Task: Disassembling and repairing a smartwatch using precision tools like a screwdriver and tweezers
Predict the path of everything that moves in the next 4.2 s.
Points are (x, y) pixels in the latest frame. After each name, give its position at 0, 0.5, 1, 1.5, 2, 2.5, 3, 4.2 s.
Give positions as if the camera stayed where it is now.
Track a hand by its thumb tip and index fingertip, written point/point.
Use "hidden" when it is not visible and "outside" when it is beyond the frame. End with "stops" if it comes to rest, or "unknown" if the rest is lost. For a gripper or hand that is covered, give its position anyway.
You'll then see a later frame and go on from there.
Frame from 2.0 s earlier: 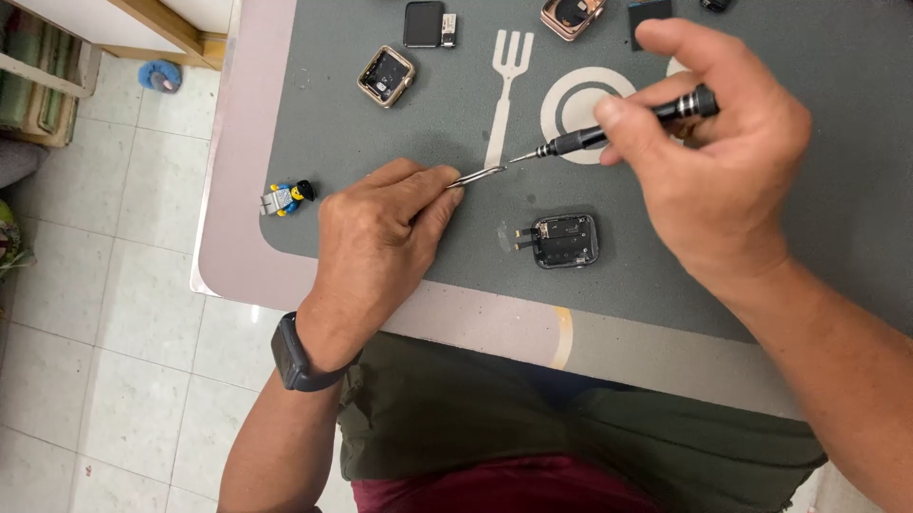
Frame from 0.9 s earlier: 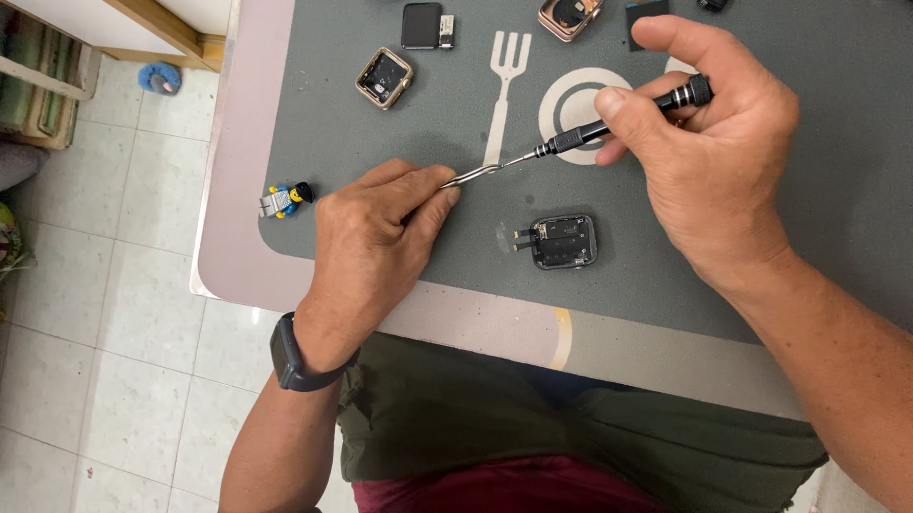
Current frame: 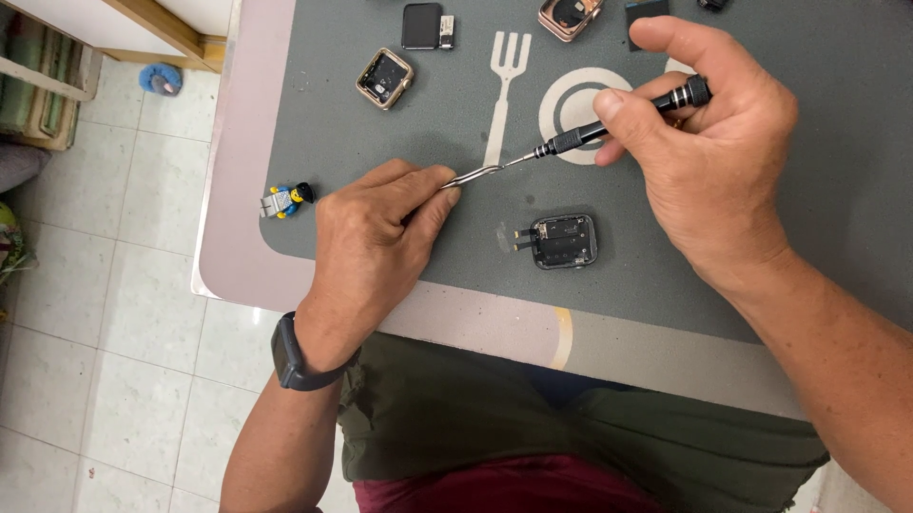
black precision screwdriver: (605, 127) (599, 131) (611, 118) (618, 106) (619, 104) (619, 103) (620, 104) (650, 164)
curved silver tweezers: (452, 182) (452, 183) (447, 184) (459, 164) (474, 165) (449, 171) (454, 175) (457, 165)
left hand: (450, 188)/(456, 179) (452, 187)/(456, 179) (448, 190)/(450, 174) (458, 171)/(453, 178) (466, 174)/(454, 206) (453, 176)/(432, 208) (456, 180)/(436, 216) (445, 176)/(444, 157)
right hand: (603, 96)/(629, 37) (601, 101)/(619, 48) (610, 87)/(637, 32) (618, 73)/(649, 19) (623, 74)/(651, 20) (622, 72)/(647, 19) (622, 73)/(647, 21) (662, 125)/(734, 67)

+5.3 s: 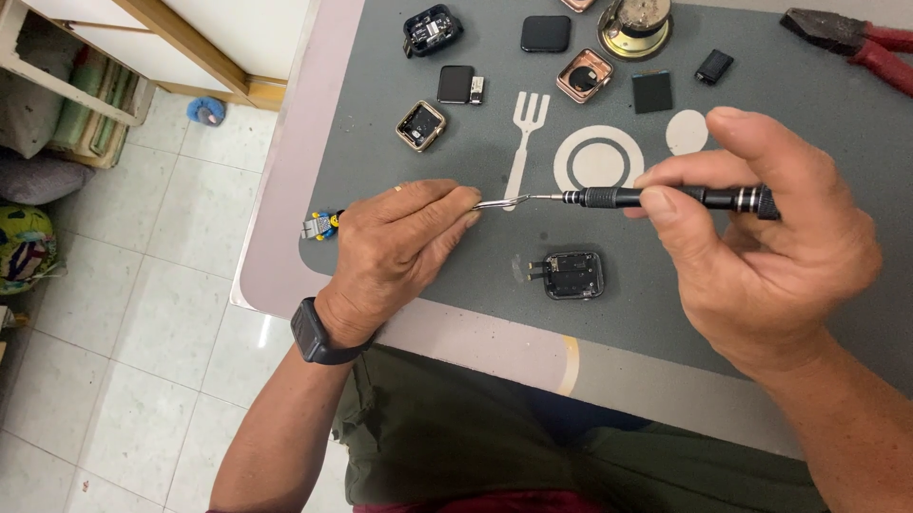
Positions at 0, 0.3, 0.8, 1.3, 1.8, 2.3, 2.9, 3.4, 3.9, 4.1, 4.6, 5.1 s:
black precision screwdriver: (645, 198) (642, 201) (644, 200) (644, 199) (644, 198) (637, 204) (637, 191) (636, 190) (631, 195) (639, 186) (708, 192) (740, 210)
curved silver tweezers: (484, 205) (485, 204) (485, 202) (486, 202) (486, 204) (487, 206) (487, 206) (489, 204) (480, 205) (460, 202) (460, 221) (445, 241)
left hand: (473, 212)/(474, 195) (474, 210)/(473, 195) (474, 210)/(474, 193) (474, 212)/(474, 195) (478, 213)/(475, 194) (475, 212)/(474, 197) (474, 212)/(474, 197) (476, 209)/(474, 195) (476, 214)/(474, 191) (463, 209)/(460, 184) (440, 241)/(450, 214) (411, 334)/(419, 354)
right hand: (662, 176)/(724, 121) (643, 181)/(704, 132) (657, 179)/(713, 132) (659, 178)/(716, 131) (661, 176)/(718, 126) (647, 185)/(702, 139) (642, 181)/(692, 107) (630, 180)/(681, 117) (623, 182)/(672, 132) (634, 171)/(685, 112) (693, 173)/(758, 109) (730, 193)/(801, 131)

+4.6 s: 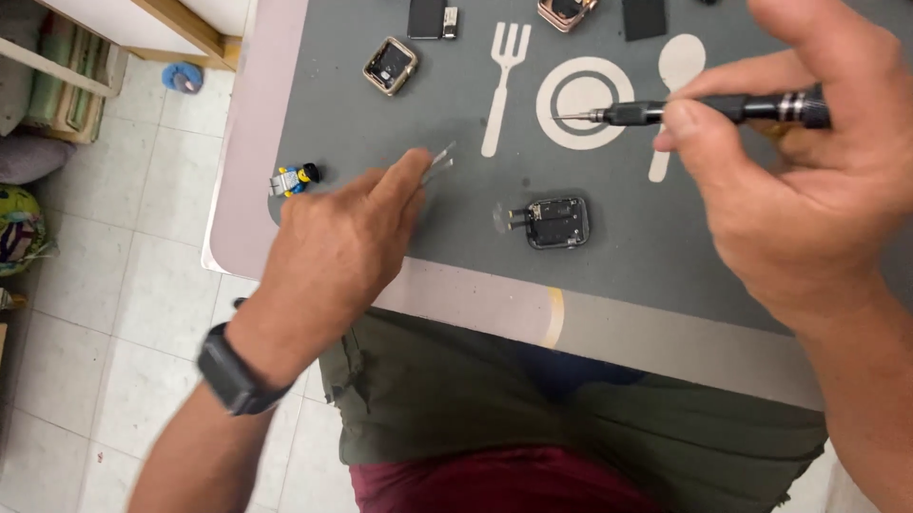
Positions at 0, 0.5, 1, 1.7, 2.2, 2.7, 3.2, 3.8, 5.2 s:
black precision screwdriver: (699, 111) (736, 133) (752, 136) (733, 195) (669, 214) (655, 214) (628, 190) stops
curved silver tweezers: (432, 167) (415, 187) (395, 211) (514, 242) (505, 250) (506, 254) (471, 227) stops
left hand: (412, 190)/(421, 159) (386, 289)/(395, 310) (398, 220)/(404, 207) (531, 242)/(533, 222) (527, 250)/(530, 227) (526, 253)/(533, 231) (497, 234)/(499, 229) (497, 228)/(499, 226) (501, 232)/(497, 237)
right hand: (683, 93)/(758, 0) (725, 115)/(808, 28) (735, 123)/(831, 9) (711, 192)/(813, 66) (647, 195)/(687, 125) (635, 190)/(657, 132) (584, 161)/(555, 134) (603, 153)/(597, 100) (619, 152)/(584, 112)

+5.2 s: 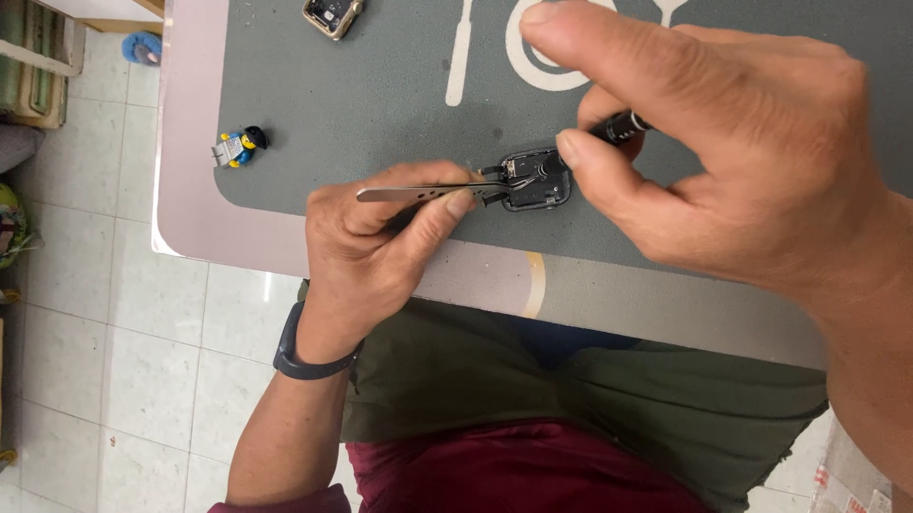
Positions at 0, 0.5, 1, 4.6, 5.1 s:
black precision screwdriver: (605, 135) (599, 140) (602, 144) (590, 125) (600, 115)
right hand: (599, 94)/(552, 44) (598, 93)/(549, 53) (601, 98)/(545, 61) (731, 88)/(715, 43) (557, 81)/(535, 38)

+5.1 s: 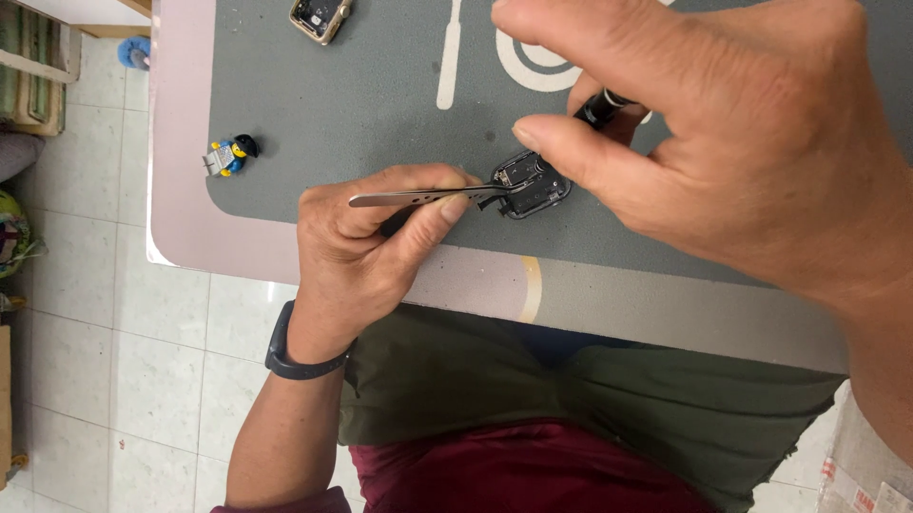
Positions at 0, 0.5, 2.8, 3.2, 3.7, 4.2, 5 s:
curved silver tweezers: (432, 195) (433, 195) (434, 198) (434, 202) (434, 205) (425, 207) (303, 236)
open black smartwatch body with ribbon cables: (531, 184) (532, 183) (513, 201) (503, 184) (504, 212) (502, 207) (500, 198)
left hand: (464, 199)/(464, 208) (464, 200)/(465, 204) (468, 201)/(466, 197) (468, 204)/(470, 197) (469, 207)/(464, 191) (470, 206)/(473, 192) (376, 216)/(354, 191)
right hand: (547, 79)/(522, 35) (553, 70)/(530, 42) (695, 113)/(657, 100) (512, 139)/(452, 112) (507, 124)/(438, 129) (526, 139)/(415, 116) (523, 135)/(438, 119)

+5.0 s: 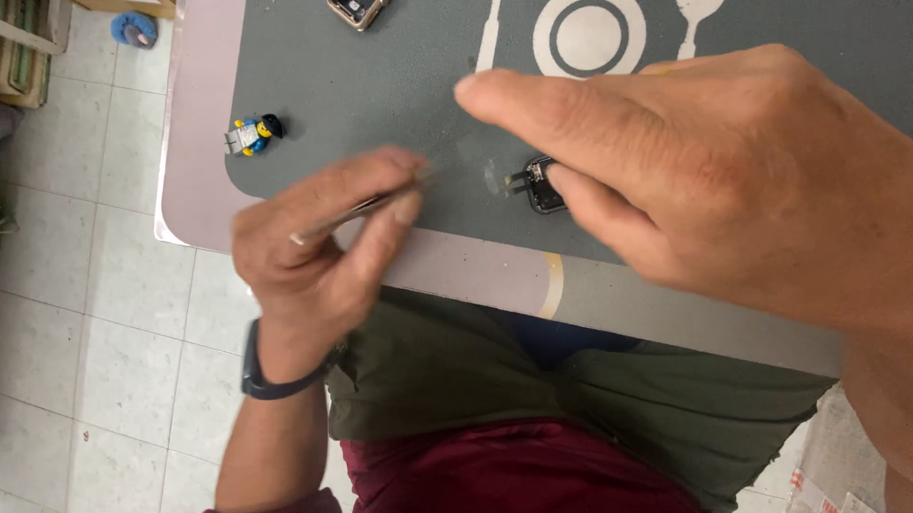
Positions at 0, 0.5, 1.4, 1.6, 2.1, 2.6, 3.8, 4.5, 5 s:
curved silver tweezers: (364, 208) (410, 118) stops
open black smartwatch body with ribbon cables: (544, 185) (544, 185) (564, 161) (563, 161) (584, 152) (584, 152) (575, 168) (564, 166) hidden
left hand: (417, 199)/(400, 172) (469, 189)/(492, 140) (576, 184)/(570, 109) (569, 188)/(574, 116) (682, 220)/(662, 126) unknown
right hand: (571, 127)/(495, 104) (576, 162)/(505, 104) (595, 110)/(524, 94) (596, 103)/(514, 96) (612, 99)/(580, 54) (582, 94)/(521, 97) (615, 103)/(568, 68) (614, 120)/(522, 88) (559, 86)/(489, 83)

